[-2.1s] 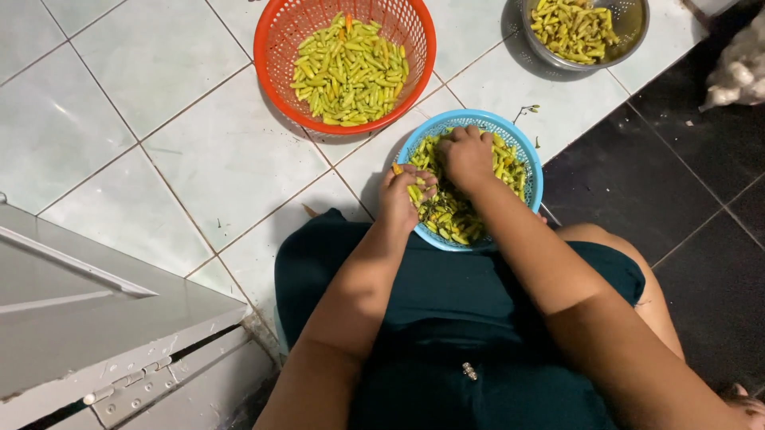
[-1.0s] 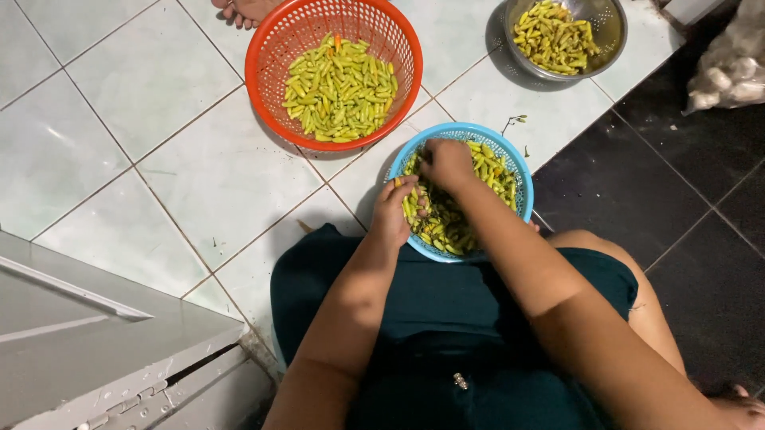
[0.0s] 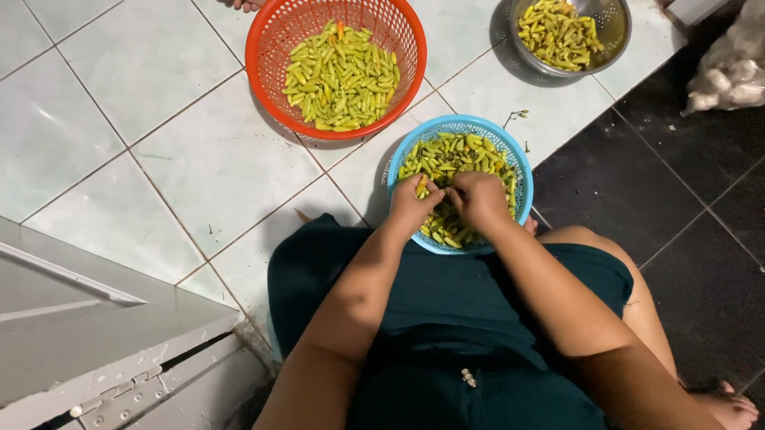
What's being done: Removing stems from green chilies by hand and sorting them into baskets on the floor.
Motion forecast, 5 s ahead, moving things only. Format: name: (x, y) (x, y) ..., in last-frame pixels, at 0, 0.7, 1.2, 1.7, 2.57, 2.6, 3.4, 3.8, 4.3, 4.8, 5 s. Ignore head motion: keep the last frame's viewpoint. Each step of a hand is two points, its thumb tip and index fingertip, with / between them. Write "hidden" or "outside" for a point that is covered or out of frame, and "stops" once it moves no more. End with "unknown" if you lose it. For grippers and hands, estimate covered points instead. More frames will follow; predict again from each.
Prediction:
handful of green and orange chilies: (422, 188) (409, 190) (422, 197) (406, 195) (398, 189) (398, 189) (407, 194) (408, 190) hidden hidden hidden
small green chili: hidden hidden hidden hidden hidden hidden hidden hidden hidden (444, 170) (436, 184)
left hand: (439, 192)/(434, 193) (423, 177)/(424, 176) (443, 198)/(443, 199) (420, 182)/(421, 182) (408, 174)/(408, 171) (407, 173)/(407, 171) (426, 182)/(423, 182) (428, 182)/(424, 184) (307, 70)/(297, 79) (421, 179)/(414, 162) (435, 189)/(435, 179)
right hand: (449, 192)/(458, 196) (450, 170)/(455, 172) (454, 194)/(456, 196) (450, 172)/(450, 162) (439, 186)/(438, 175) (436, 186)/(435, 175) (438, 184)/(442, 185) (448, 175)/(451, 177) (451, 180)/(448, 166) (447, 170)/(452, 175) (445, 189)/(444, 186)

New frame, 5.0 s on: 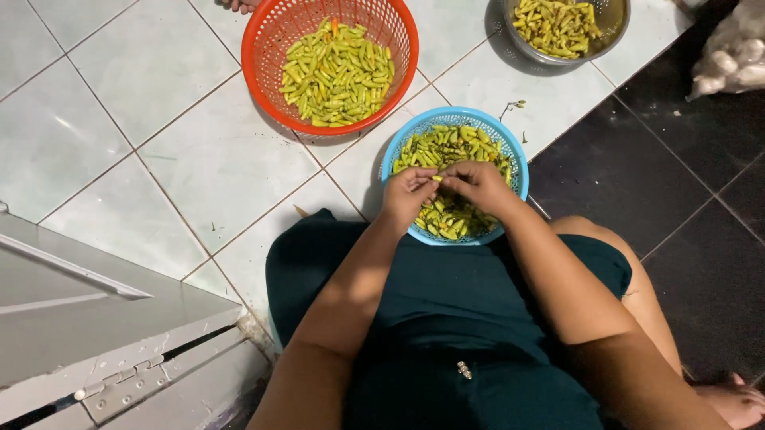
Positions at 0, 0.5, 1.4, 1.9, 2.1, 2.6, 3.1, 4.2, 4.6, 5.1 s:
left hand: (437, 183)/(437, 173) (435, 181)/(434, 178) (432, 179)/(430, 176) (419, 175)/(420, 168) (418, 175)/(421, 170) (383, 158)/(388, 155) (414, 170)/(415, 165) (408, 170)/(415, 167) stops
right hand: (445, 183)/(444, 180) (451, 176)/(445, 175) (450, 177)/(447, 160) (580, 53)/(583, 37) (653, 11)/outside (480, 163)/(480, 156) (438, 173)/(436, 169) (454, 195)/(455, 187) (549, 79)/(539, 83) (448, 190)/(452, 172)

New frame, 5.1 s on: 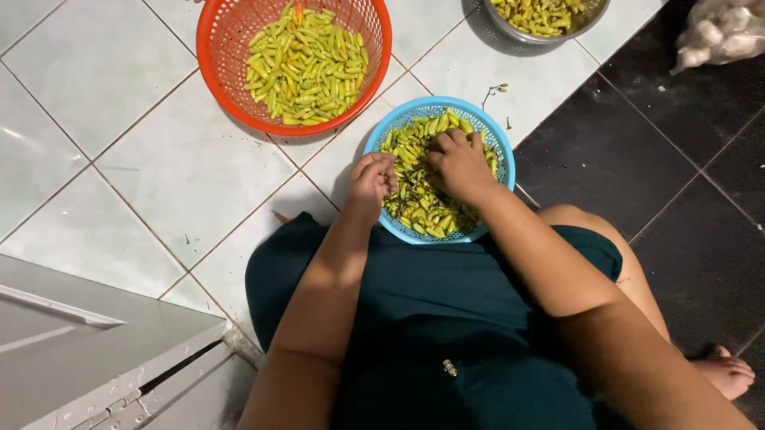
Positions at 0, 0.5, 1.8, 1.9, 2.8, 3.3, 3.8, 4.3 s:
left hand: (386, 158)/(393, 157) (394, 160)/(399, 160) (399, 163)/(401, 164) (414, 172)/(412, 170) (386, 160)/(397, 165) (420, 173)/(417, 171) (420, 174)/(416, 184) (397, 164)/(410, 175)
right hand: (430, 178)/(434, 160) (432, 177)/(438, 167) (431, 164)/(433, 158) (430, 170)/(432, 165) (422, 190)/(418, 175) (422, 168)/(426, 166) (422, 161)/(435, 166) (439, 132)/(436, 125)

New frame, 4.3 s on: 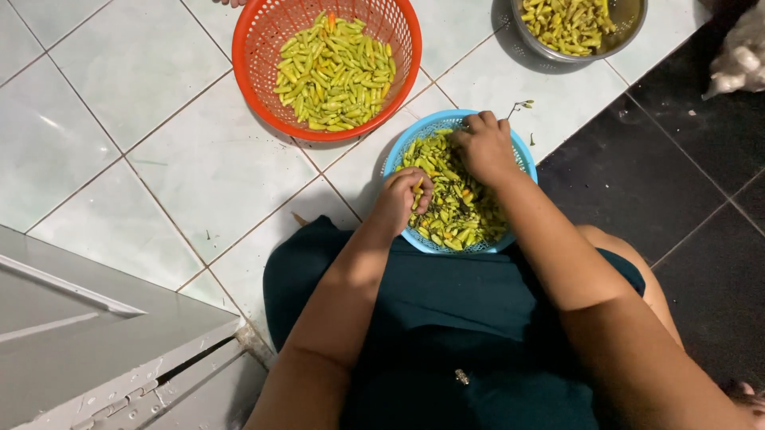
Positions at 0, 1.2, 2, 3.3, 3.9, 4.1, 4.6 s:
handful of green chilies: (417, 193) (424, 195) (414, 198) (403, 185) (416, 194) (409, 188) (408, 180)
left hand: (418, 175)/(430, 187) (428, 174)/(434, 185) (421, 173)/(426, 175) (402, 167)/(410, 170) (430, 170)/(432, 173) (419, 168)/(418, 169) (426, 172)/(426, 172)
right hand: (460, 146)/(458, 139) (436, 186)/(442, 184) (452, 148)/(457, 141) (430, 164)/(429, 160) (427, 188)/(439, 176) (435, 178)/(437, 170) (444, 168)/(451, 170)

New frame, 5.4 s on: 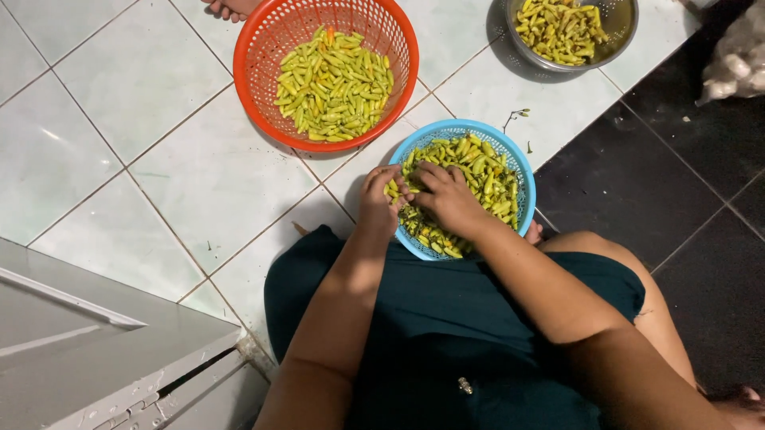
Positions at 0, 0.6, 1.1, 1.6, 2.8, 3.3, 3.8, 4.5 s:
left hand: (391, 169)/(399, 167) (417, 176)/(419, 174) (417, 178)/(418, 171) (384, 173)/(389, 168) (418, 179)/(419, 180) (406, 178)/(402, 175) (416, 182)/(416, 183) (393, 173)/(393, 176)
right hand: (416, 202)/(415, 198) (435, 183)/(442, 178) (439, 182)/(442, 184) (431, 190)/(428, 176) (433, 176)/(438, 179) (432, 188)/(437, 183) (425, 184)/(433, 181) (432, 188)/(433, 178)

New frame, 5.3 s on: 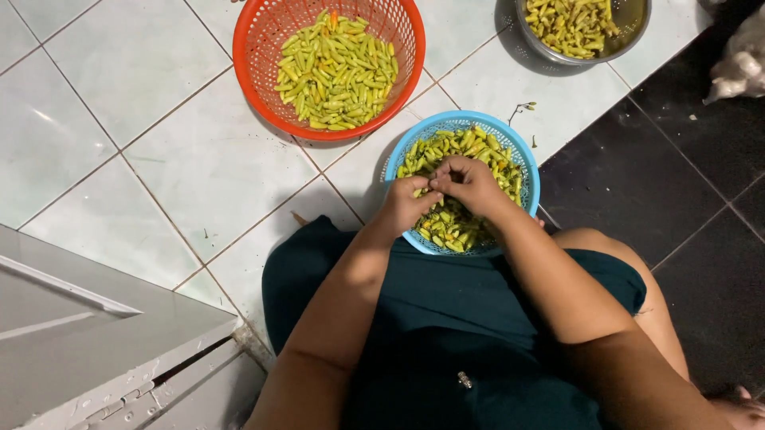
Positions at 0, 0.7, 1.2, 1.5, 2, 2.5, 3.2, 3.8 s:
handful of green chilies: (420, 192) (362, 123) hidden hidden hidden hidden hidden hidden
small green chili: hidden hidden hidden (422, 189) (435, 184) (386, 164) (401, 175) (414, 184)
left hand: (437, 192)/(435, 188) (359, 91)/(358, 104) (383, 127)/(379, 118) (419, 190)/(421, 187) (432, 188)/(434, 179) (383, 153)/(394, 152) (404, 158)/(406, 166) (432, 186)/(428, 189)
right hand: (432, 187)/(438, 182) (462, 163)/(468, 161) (419, 173)/(425, 171) (425, 195)/(435, 189) (442, 186)/(445, 187) (428, 199)/(424, 187) (421, 195)/(423, 188) (439, 172)/(447, 180)

